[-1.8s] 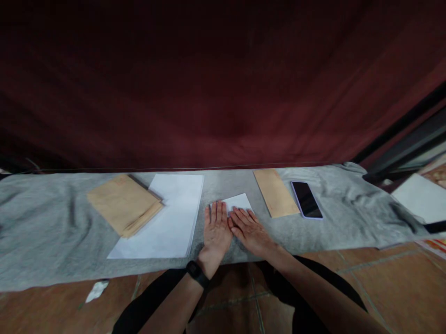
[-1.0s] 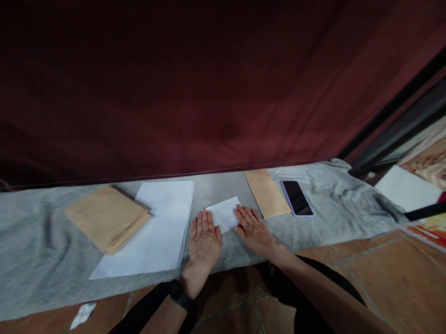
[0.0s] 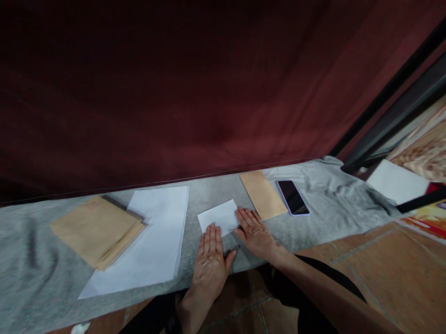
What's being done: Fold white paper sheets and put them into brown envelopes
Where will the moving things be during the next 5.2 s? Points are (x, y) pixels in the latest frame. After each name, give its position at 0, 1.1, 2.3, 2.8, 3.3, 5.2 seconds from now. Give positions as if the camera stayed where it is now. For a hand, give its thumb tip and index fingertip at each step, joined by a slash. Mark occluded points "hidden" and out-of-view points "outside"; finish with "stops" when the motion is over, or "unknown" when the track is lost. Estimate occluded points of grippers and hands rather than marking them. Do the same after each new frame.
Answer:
left hand: (231, 251)/(219, 229) (219, 245)/(214, 224) (214, 234)/(206, 218) (211, 231)/(203, 216) (206, 225)/(195, 213) (203, 221)/(197, 202)
right hand: (237, 230)/(236, 213) (234, 242)/(233, 222) (217, 227)/(215, 214) unknown

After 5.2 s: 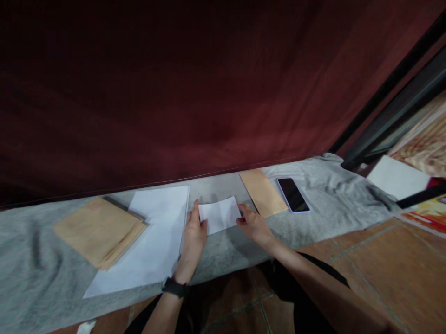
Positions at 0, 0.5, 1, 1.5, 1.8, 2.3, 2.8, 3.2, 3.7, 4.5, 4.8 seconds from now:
left hand: (204, 221)/(197, 201) (203, 221)/(204, 206) (233, 244)/(221, 222) (229, 247)/(210, 225) (223, 245)/(206, 227) (217, 231)/(213, 217) (230, 224)/(215, 210) (217, 225)/(204, 213) (212, 227)/(204, 214) (221, 220)/(212, 208) (216, 221)/(205, 210)
right hand: (241, 220)/(238, 208) (220, 240)/(216, 225) (228, 238)/(221, 223) (238, 232)/(237, 215) (239, 227)/(237, 211) (224, 228)/(218, 218) (231, 224)/(226, 210) (236, 215)/(234, 204) (215, 219)/(213, 209) (227, 217)/(226, 204) (229, 216)/(231, 202)

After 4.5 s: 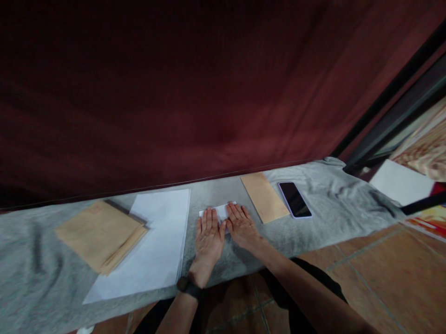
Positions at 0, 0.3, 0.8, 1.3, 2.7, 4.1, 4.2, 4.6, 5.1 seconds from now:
left hand: (223, 225)/(214, 212) (217, 225)/(206, 213) (212, 228)/(199, 216) (211, 229)/(199, 216) (232, 242)/(217, 223) (226, 232)/(222, 215) (232, 232)/(229, 215) (226, 229)/(219, 214) (214, 231)/(203, 217)
right hand: (228, 221)/(227, 208) (231, 220)/(232, 206) (234, 220)/(238, 205) (230, 234)/(229, 216) (238, 229)/(238, 211) stops

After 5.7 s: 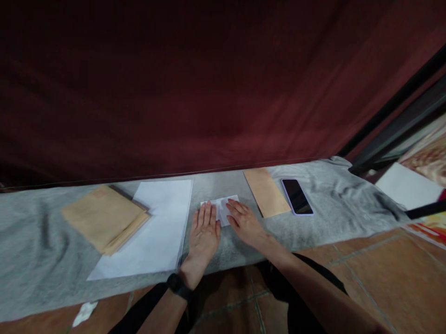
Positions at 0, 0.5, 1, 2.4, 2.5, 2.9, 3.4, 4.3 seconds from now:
left hand: (217, 223)/(215, 208) (224, 228)/(223, 211) (225, 229)/(223, 212) (228, 231)/(226, 213) (228, 231)/(226, 212) (227, 230)/(225, 212) (225, 228)/(222, 213) (227, 225)/(223, 212)
right hand: (230, 217)/(225, 205) (228, 221)/(227, 206) (234, 215)/(235, 200) (240, 211)/(238, 202) (237, 211)/(236, 200) (231, 219)/(228, 206) (239, 213)/(239, 201) (234, 204)/(238, 212)

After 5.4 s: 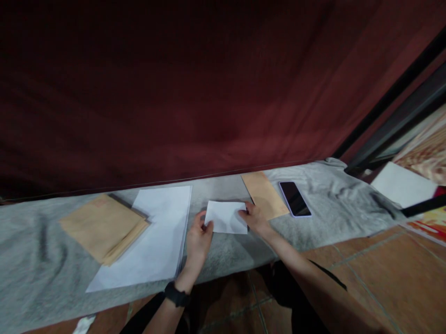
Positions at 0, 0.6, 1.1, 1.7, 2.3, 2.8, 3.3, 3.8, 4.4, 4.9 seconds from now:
left hand: (212, 222)/(208, 213) (208, 227)/(209, 219) (210, 230)/(209, 227) (220, 233)/(222, 216) (223, 231)/(219, 214) (222, 230)/(215, 214) (213, 232)/(216, 214) (214, 227)/(212, 212) (230, 228)/(225, 212) (221, 228)/(216, 213)
right hand: (240, 213)/(239, 213) (227, 227)/(222, 214) (223, 234)/(220, 221) (229, 233)/(224, 217) (234, 232)/(235, 215) (236, 233)/(240, 216) (219, 230)/(219, 216) (229, 225)/(233, 212) (235, 227)/(237, 213) (240, 227)/(244, 213)

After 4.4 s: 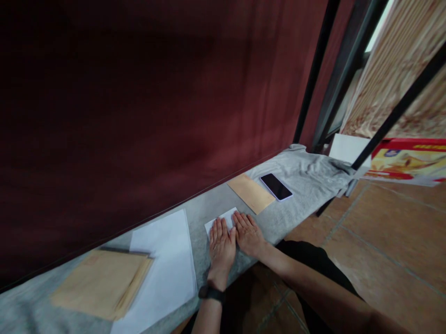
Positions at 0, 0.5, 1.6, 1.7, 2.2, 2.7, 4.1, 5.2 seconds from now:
left hand: (231, 232)/(223, 221) (223, 236)/(214, 225) (218, 242)/(207, 231) (218, 242)/(207, 231) (218, 243)/(208, 232) (225, 243)/(220, 226) (225, 251)/(212, 237) (224, 244)/(212, 233)
right hand: (235, 230)/(233, 218) (240, 228)/(239, 214) (240, 229)/(238, 215) (240, 227)/(237, 213) (237, 224)/(233, 212) (231, 240)/(222, 228) (241, 234)/(237, 219) (241, 236)/(236, 222)

